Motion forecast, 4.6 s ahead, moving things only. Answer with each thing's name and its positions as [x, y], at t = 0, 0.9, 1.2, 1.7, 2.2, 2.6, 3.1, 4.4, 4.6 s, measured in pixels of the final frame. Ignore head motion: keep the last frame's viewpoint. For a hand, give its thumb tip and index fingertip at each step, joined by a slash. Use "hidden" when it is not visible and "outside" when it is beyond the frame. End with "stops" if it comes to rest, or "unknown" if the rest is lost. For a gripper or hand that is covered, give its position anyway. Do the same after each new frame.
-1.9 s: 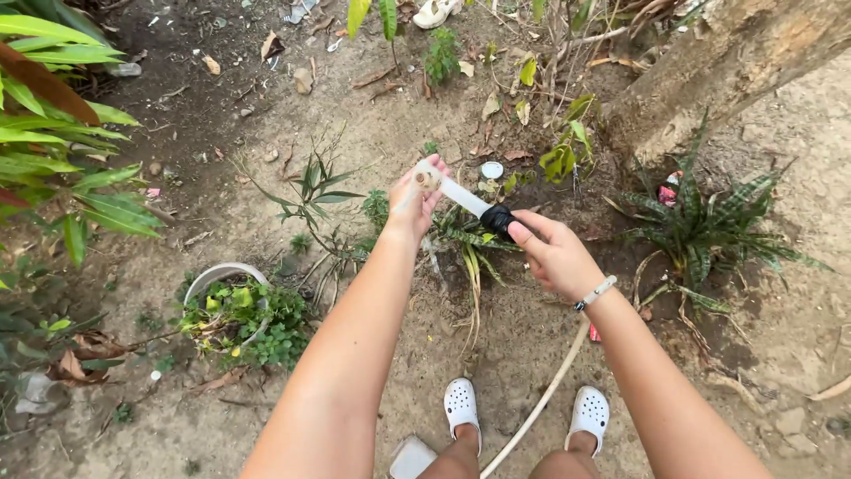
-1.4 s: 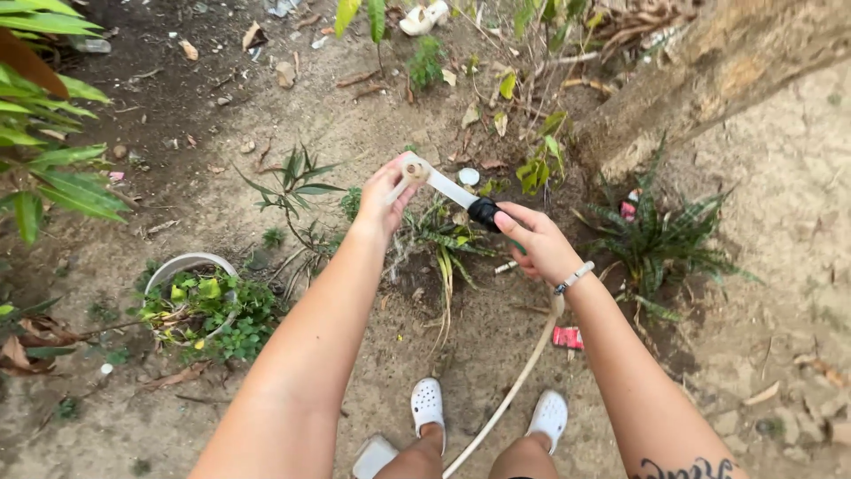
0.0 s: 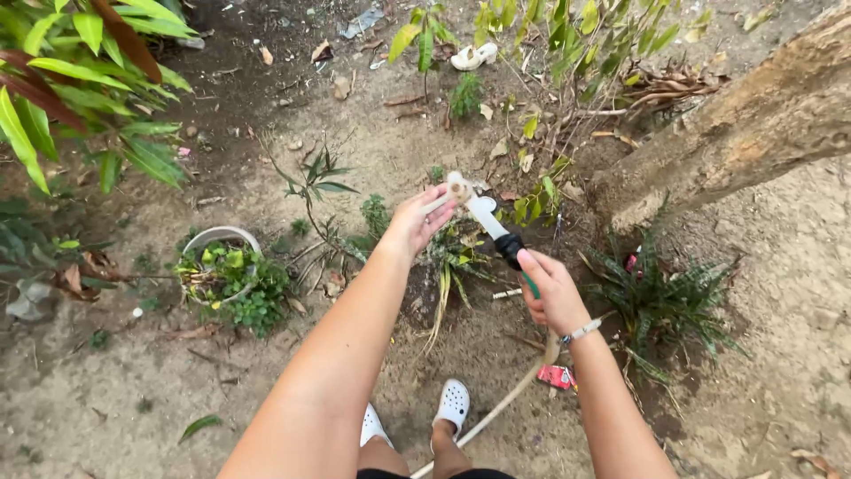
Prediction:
garden hose with white tap nozzle: [508, 246] [496, 220] [474, 216] [463, 208] [514, 204] [469, 199] [494, 190] [478, 259] [459, 257]
left hand: [440, 183]/[450, 181] [426, 153]/[440, 154] [421, 162]/[426, 157] [386, 154]/[400, 155] [412, 154]/[424, 155] [403, 158]/[410, 155] [399, 157]/[414, 158] [390, 223]/[409, 216] [369, 220]/[389, 210]
right hand: [524, 250]/[518, 264] [516, 224]/[519, 256] [493, 223]/[496, 254] [481, 211]/[488, 245] [529, 209]/[535, 244] [485, 202]/[493, 236] [506, 191]/[514, 227] [490, 263]/[498, 292] [474, 263]/[479, 291]

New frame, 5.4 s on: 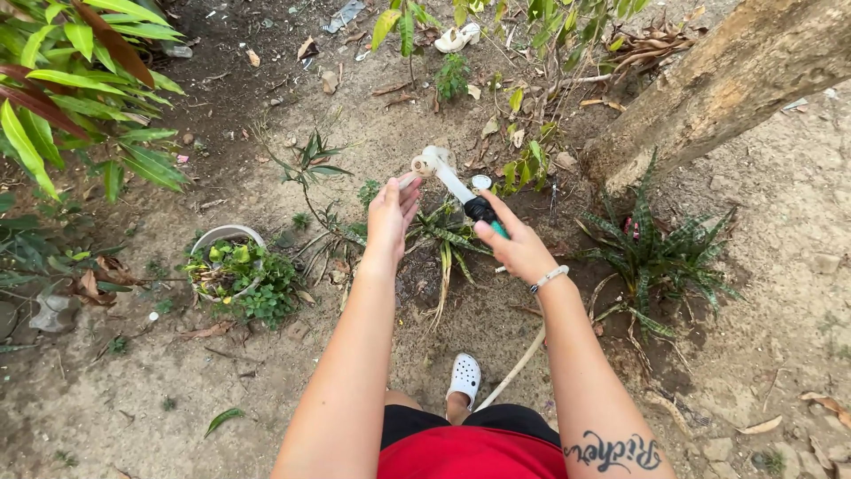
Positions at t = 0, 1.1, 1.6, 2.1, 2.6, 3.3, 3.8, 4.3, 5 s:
garden hose with white tap nozzle: [477, 209] [468, 216] [482, 214] [494, 210] [520, 206] [473, 191] [387, 175] [353, 175] [364, 164]
left hand: [390, 181]/[410, 175] [396, 184]/[407, 180] [399, 179]/[412, 174] [406, 173]/[425, 174] [422, 165]/[442, 170] [407, 168]/[421, 170] [341, 165]/[347, 163] [324, 140]/[334, 142] [328, 131]/[344, 132]
right hand: [477, 224]/[485, 189] [450, 244]/[474, 189] [478, 222]/[485, 203] [496, 218]/[494, 203] [518, 214]/[517, 198] [474, 197]/[474, 179] [395, 181]/[385, 170] [357, 179]/[353, 168] [366, 166]/[367, 156]

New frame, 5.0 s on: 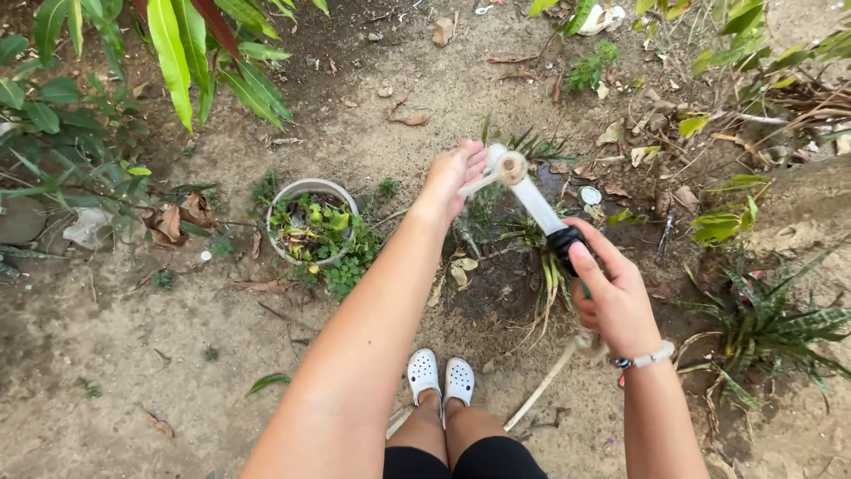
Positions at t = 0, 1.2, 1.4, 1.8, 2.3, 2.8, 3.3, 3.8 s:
garden hose with white tap nozzle: [564, 241] [535, 224] [524, 242] [545, 251] [564, 281] [600, 304] [720, 313] [477, 275]
left hand: [469, 142]/[482, 145] [462, 139]/[470, 139] [457, 138]/[466, 143] [454, 133]/[467, 137] [478, 147]/[494, 149] [470, 167]/[483, 166] [498, 183]/[506, 178] [347, 182]/[363, 175]
right hand: [576, 252]/[563, 227] [545, 235]/[536, 208] [532, 252]/[532, 224] [551, 263]/[547, 231] [576, 293]/[565, 260] [606, 315]/[599, 283] [730, 321]/[727, 294] [486, 292]/[483, 256]

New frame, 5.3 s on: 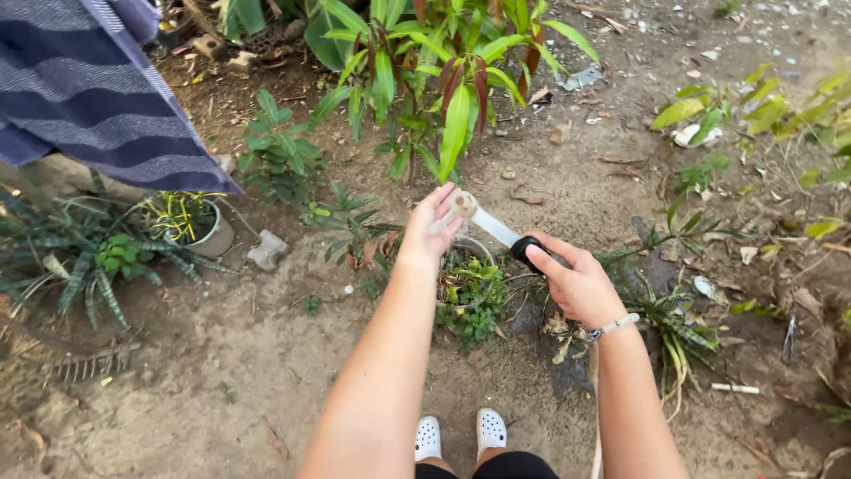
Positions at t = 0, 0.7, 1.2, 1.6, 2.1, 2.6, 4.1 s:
garden hose with white tap nozzle: [524, 249] [558, 249] [561, 258] [557, 262] [565, 258] [566, 260] [551, 257]
left hand: [445, 190]/[455, 185] [457, 217]/[462, 211] [467, 223]/[473, 217] [468, 227]/[471, 216] [470, 221]/[477, 214] [467, 220]/[475, 212] [464, 226]/[466, 214]
right hand: [533, 254]/[524, 239] [567, 257]/[554, 242] [570, 264]/[557, 248] [567, 266]/[556, 252] [574, 264]/[564, 249] [573, 266]/[562, 251] [559, 264]/[549, 247]

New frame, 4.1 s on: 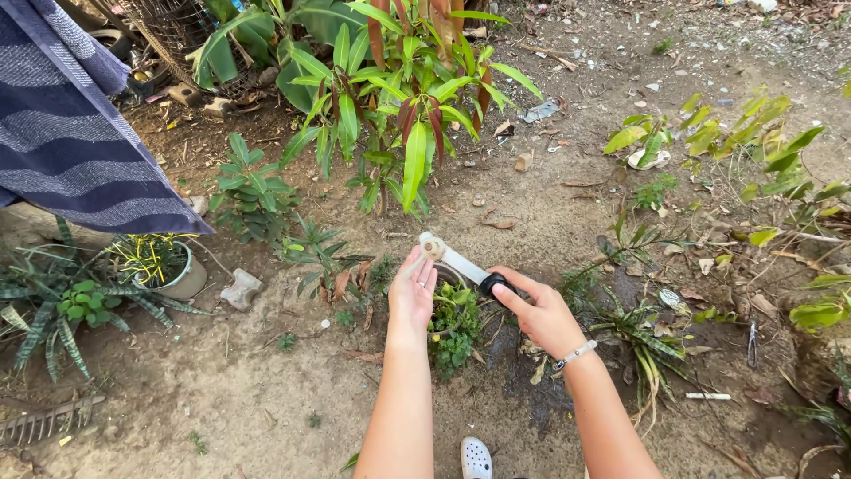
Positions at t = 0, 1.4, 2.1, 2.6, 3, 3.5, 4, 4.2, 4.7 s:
garden hose with white tap nozzle: [491, 285] [501, 290] [487, 282] [476, 291] [510, 300] [507, 279] [417, 251] [391, 248] [351, 253]
left hand: [415, 257]/[418, 245] [407, 258]/[416, 249] [390, 266]/[399, 255] [385, 267]/[393, 255] [409, 266]/[417, 256] [396, 273]/[404, 262] [325, 233]/[336, 225] [322, 223]/[334, 214] [314, 219]/[323, 216]
right hand: [497, 291]/[489, 274] [508, 295]/[499, 282] [493, 289]/[483, 273] [485, 295]/[471, 282] [517, 304]/[505, 294] [513, 286]/[503, 271] [422, 251]/[424, 257] [392, 249]/[400, 256] [346, 252]/[361, 253]

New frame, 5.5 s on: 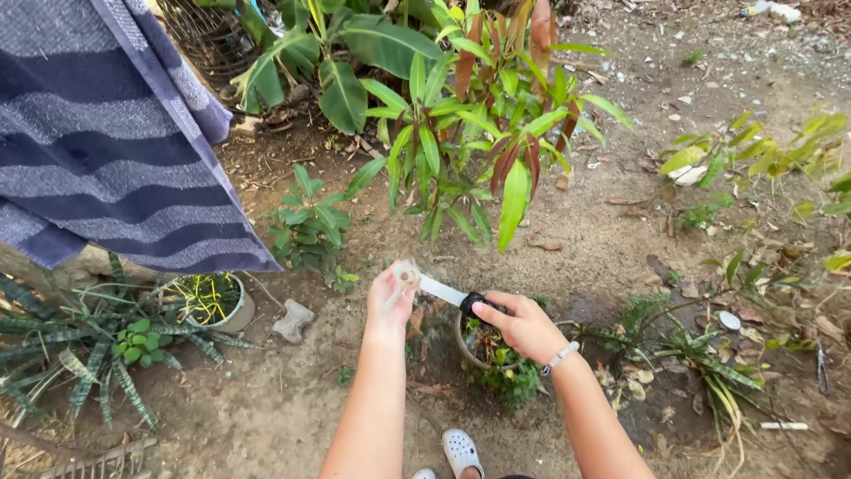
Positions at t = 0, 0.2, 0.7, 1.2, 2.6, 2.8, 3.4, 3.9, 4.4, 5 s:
garden hose with white tap nozzle: [471, 303] [470, 303] [475, 297] [478, 297] [518, 186] [521, 182] [532, 184] [529, 196] [530, 207] [534, 210]
left hand: [395, 264]/[403, 259] [393, 268]/[401, 264] [388, 263]/[395, 259] [389, 254]/[400, 249] [420, 220]/[430, 216] [420, 220]/[428, 214] [417, 228]/[425, 223] [413, 238]/[421, 233] [411, 256]/[418, 250] [410, 260]/[418, 255]
right hand: [478, 307]/[475, 306] [480, 306]/[478, 299] [482, 302]/[477, 300] [486, 301]/[480, 297] [518, 195]/[520, 190] [521, 189]/[524, 185] [532, 191]/[539, 183] [530, 204]/[534, 195] [532, 215]/[534, 207] [534, 218]/[536, 210]

